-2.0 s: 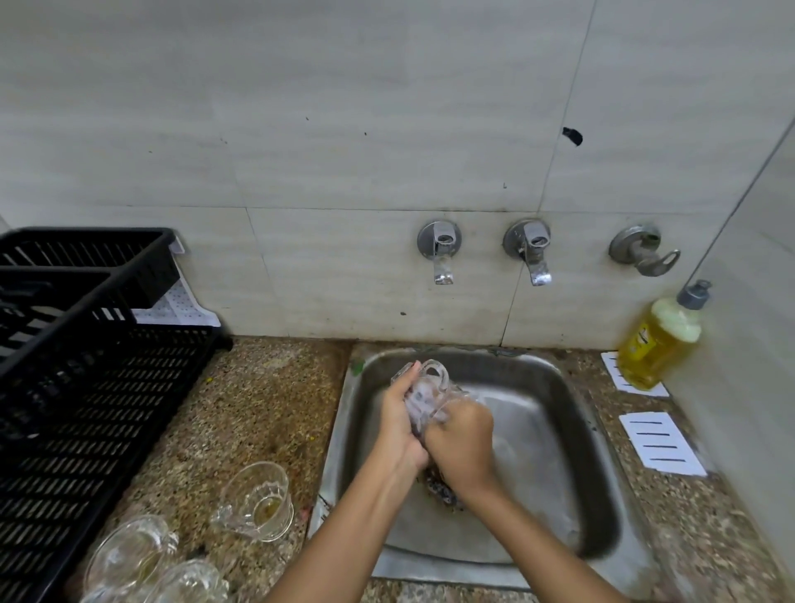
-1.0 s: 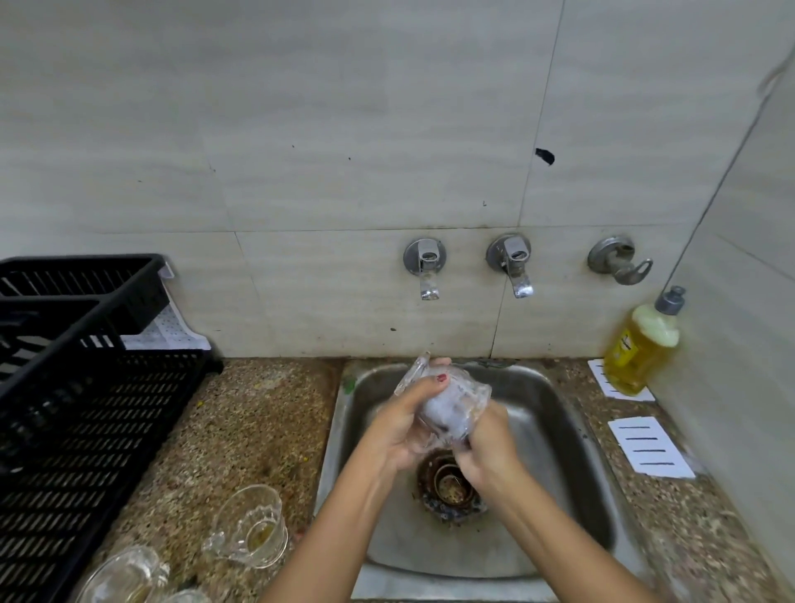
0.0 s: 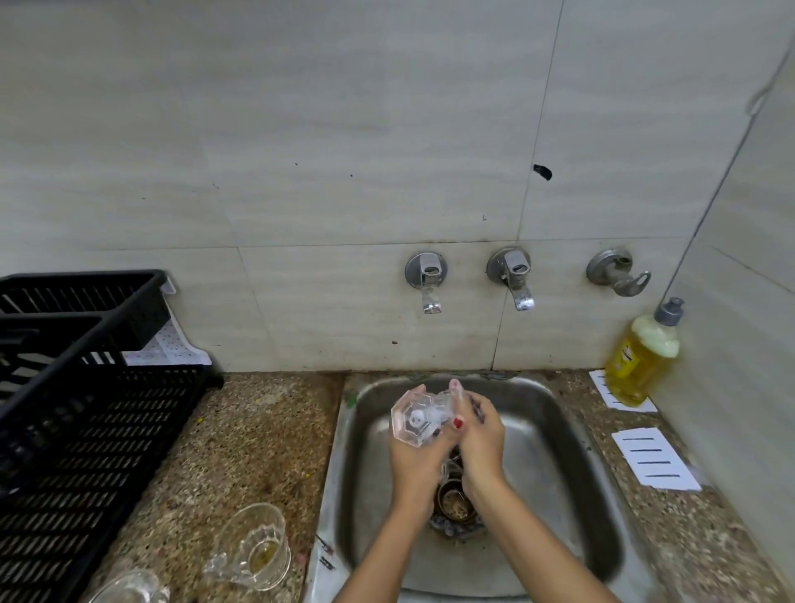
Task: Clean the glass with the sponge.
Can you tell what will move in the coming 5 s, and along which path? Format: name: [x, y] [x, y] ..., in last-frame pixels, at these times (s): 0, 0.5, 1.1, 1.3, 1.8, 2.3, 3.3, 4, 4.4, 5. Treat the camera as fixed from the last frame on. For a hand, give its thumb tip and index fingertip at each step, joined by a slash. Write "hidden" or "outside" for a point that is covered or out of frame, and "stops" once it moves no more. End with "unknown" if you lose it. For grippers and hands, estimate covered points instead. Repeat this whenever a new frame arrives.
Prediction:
clear glass cup with handle: [424, 418] [438, 429] [415, 437] [425, 456] [423, 454] [427, 420] [437, 444] [426, 439] [437, 449] [445, 469]
dark scouring sponge: [473, 410] [478, 409] [474, 428] [444, 413] [446, 432] [463, 454] [471, 435] [461, 413] [470, 439] [467, 474]
left hand: [472, 416]/[428, 387] [408, 395]/[448, 403] [389, 407]/[410, 415] [401, 419]/[435, 434] [415, 415]/[427, 427] [454, 421]/[438, 454] [421, 415]/[438, 428] [414, 411]/[436, 421] [426, 415]/[440, 433] [434, 415]/[429, 457]
right hand: [449, 385]/[448, 396] [452, 389]/[448, 405] [481, 402]/[485, 423] [424, 419]/[428, 391] [429, 429]/[422, 398] [452, 415]/[439, 429] [457, 402]/[464, 427] [448, 404]/[426, 410] [477, 376]/[473, 413] [452, 387]/[448, 427]

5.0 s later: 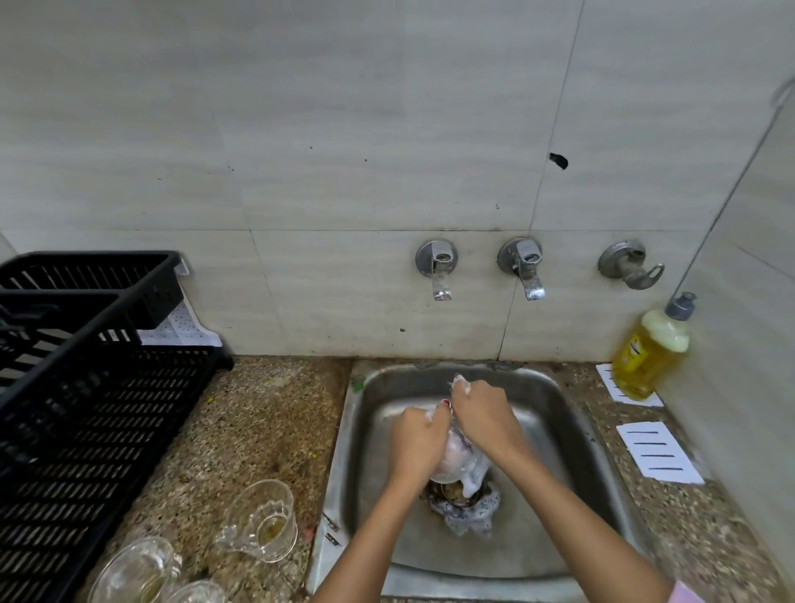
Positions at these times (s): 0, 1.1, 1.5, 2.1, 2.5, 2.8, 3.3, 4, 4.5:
clear glass cup with handle: [451, 451] [457, 431] [432, 426] [445, 413] [427, 419] [429, 414] [440, 410] [456, 424] [448, 423]
dark scouring sponge: [472, 458] [471, 371] [449, 433] [455, 413] [447, 417] [439, 419] [453, 405] [469, 416] [465, 430]
left hand: [442, 400]/[436, 439] [476, 456]/[456, 418] [457, 453]/[442, 421] [455, 435]/[431, 355] [407, 393]/[434, 392] [433, 385]/[436, 385] [431, 369]/[450, 374] [456, 391]/[469, 398] [448, 379]/[451, 389]
right hand: [460, 373]/[455, 412] [478, 338]/[477, 352] [437, 442]/[435, 453] [444, 413]/[439, 426] [433, 433]/[429, 439] [442, 398]/[420, 397] [456, 402]/[442, 401] [458, 402]/[453, 421] [472, 412]/[450, 408]

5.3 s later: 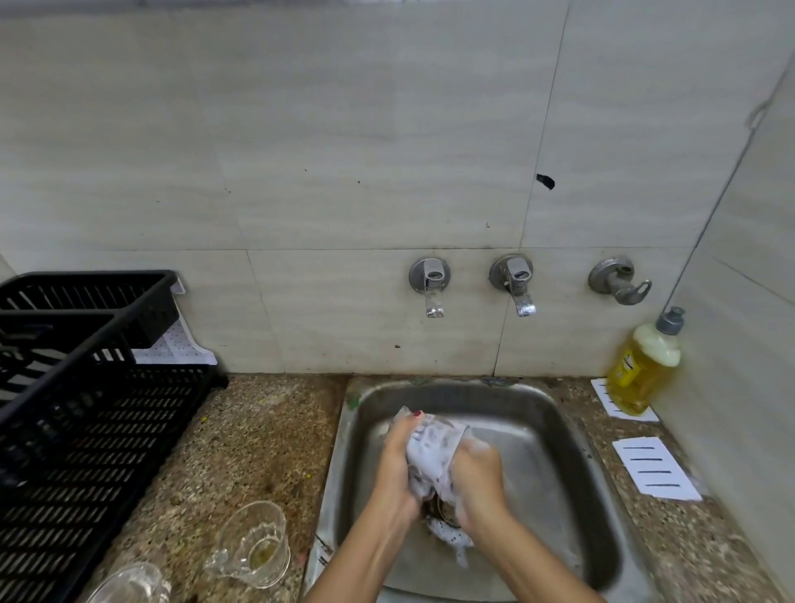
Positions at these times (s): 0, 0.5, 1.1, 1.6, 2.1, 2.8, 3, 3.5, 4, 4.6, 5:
clear glass cup with handle: [431, 449] [426, 443] [435, 432] [430, 426] [443, 439] [437, 446] [438, 444] [444, 435] [458, 431] [457, 430] [470, 416]
dark scouring sponge: [442, 456] [445, 444] [446, 445] [446, 435] [456, 452] [456, 447] [461, 456] [467, 458] [488, 437] [493, 419] [501, 420]
left hand: [428, 414]/[444, 430] [428, 403]/[443, 420] [449, 408]/[449, 393] [420, 384]/[445, 405] [449, 406]/[454, 407] [449, 439]/[463, 413] [453, 430]/[461, 399] [464, 421]/[450, 394] [481, 423]/[456, 395] [466, 388]/[467, 389] [478, 406]/[468, 396]
right hand: [438, 448]/[428, 452] [432, 464]/[425, 459] [439, 406]/[409, 399] [439, 459]/[440, 471] [453, 420]/[426, 414] [443, 431]/[430, 420] [452, 423]/[422, 411] [465, 401]/[438, 413] [483, 400]/[465, 402] [480, 387]/[466, 401] [506, 397]/[484, 395]

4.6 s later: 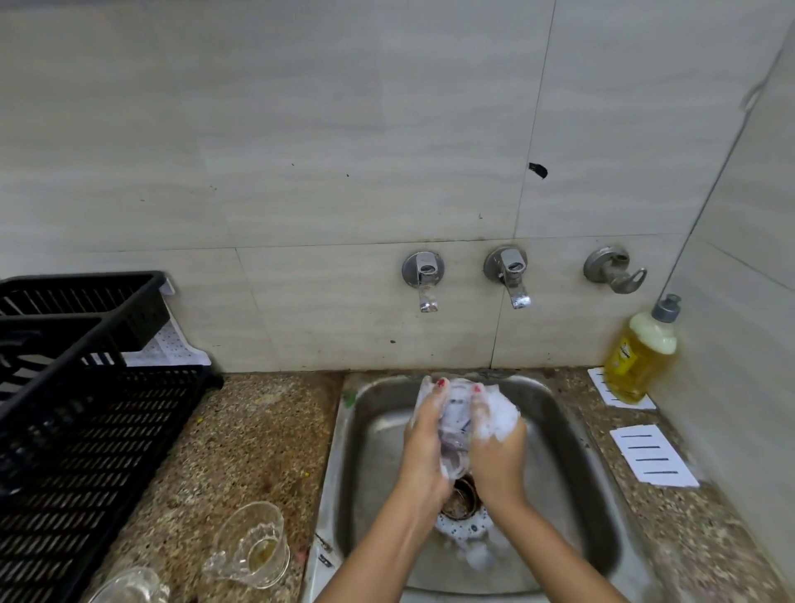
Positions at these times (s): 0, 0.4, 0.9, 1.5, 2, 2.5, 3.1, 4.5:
clear glass cup with handle: [453, 425] [467, 411] [444, 428] [439, 429] [450, 454] [450, 448] [440, 459] [469, 480]
dark scouring sponge: [489, 414] [498, 413] [476, 451] [477, 441] [475, 416] [483, 412] [442, 410] [653, 438]
left hand: [461, 383]/[463, 383] [474, 400]/[464, 390] [466, 434]/[456, 388] [426, 388]/[449, 393] [460, 409]/[462, 422] [460, 411]/[458, 408] [441, 423]/[448, 431] [480, 463]/[476, 456]
right hand: [475, 381]/[461, 396] [502, 390]/[480, 389] [470, 409]/[446, 411] [480, 394]/[467, 402] [476, 397]/[455, 414] [480, 412]/[478, 431] [431, 416]/[413, 398] [657, 446]/[667, 437]

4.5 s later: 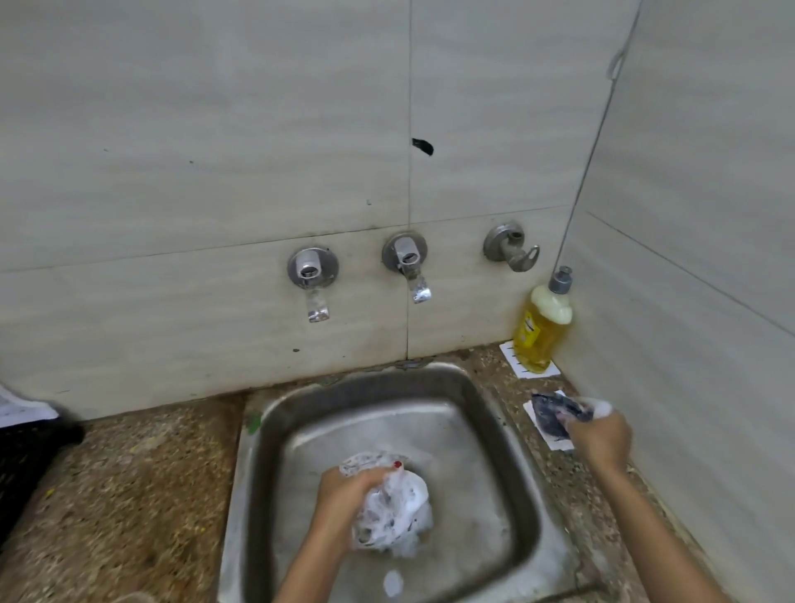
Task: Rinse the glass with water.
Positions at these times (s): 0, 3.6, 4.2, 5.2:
clear glass cup with handle: [386, 501] [393, 357] stops
right hand: [563, 418]/[571, 406] [412, 364]/[402, 355] [396, 339]/[375, 349] [392, 341]/[380, 348]

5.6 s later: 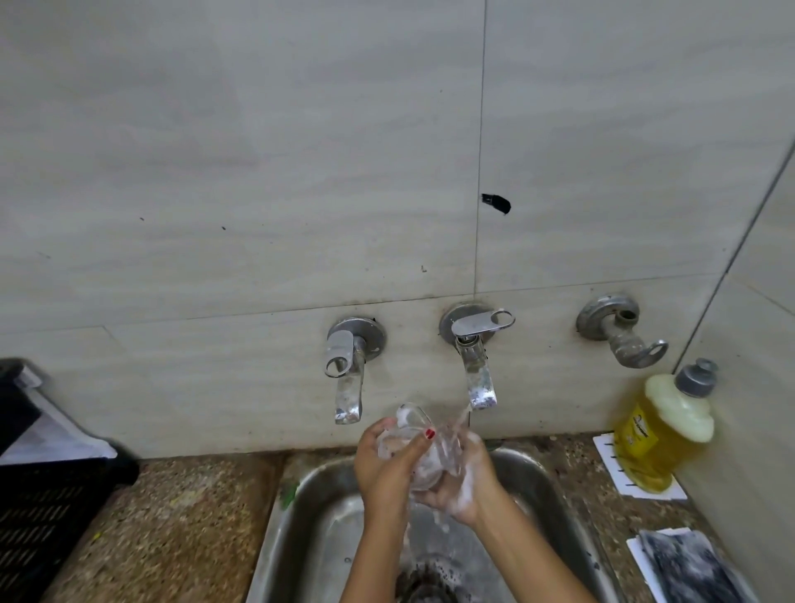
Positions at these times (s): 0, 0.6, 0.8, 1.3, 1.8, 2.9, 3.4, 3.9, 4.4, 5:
clear glass cup with handle: [422, 451] [402, 447] [404, 452] [436, 467] [444, 459] [458, 477] [451, 451] [444, 475] [448, 459] [452, 453]
left hand: [429, 440]/[399, 419] [390, 424]/[387, 413] [381, 425]/[385, 420] [462, 445]/[456, 440] [467, 466]/[485, 461] [449, 423]/[476, 462] [447, 428]/[466, 432] [421, 413]/[469, 440] [410, 424]/[452, 431] [434, 439]/[452, 419]
right hand: [443, 421]/[407, 441] [416, 416]/[402, 423] [417, 404]/[404, 420] [448, 440]/[423, 455] [448, 436]/[445, 443] [467, 436]/[457, 443] [461, 419]/[457, 411] [449, 423]/[456, 431] [453, 421]/[453, 412] [458, 417]/[432, 416]

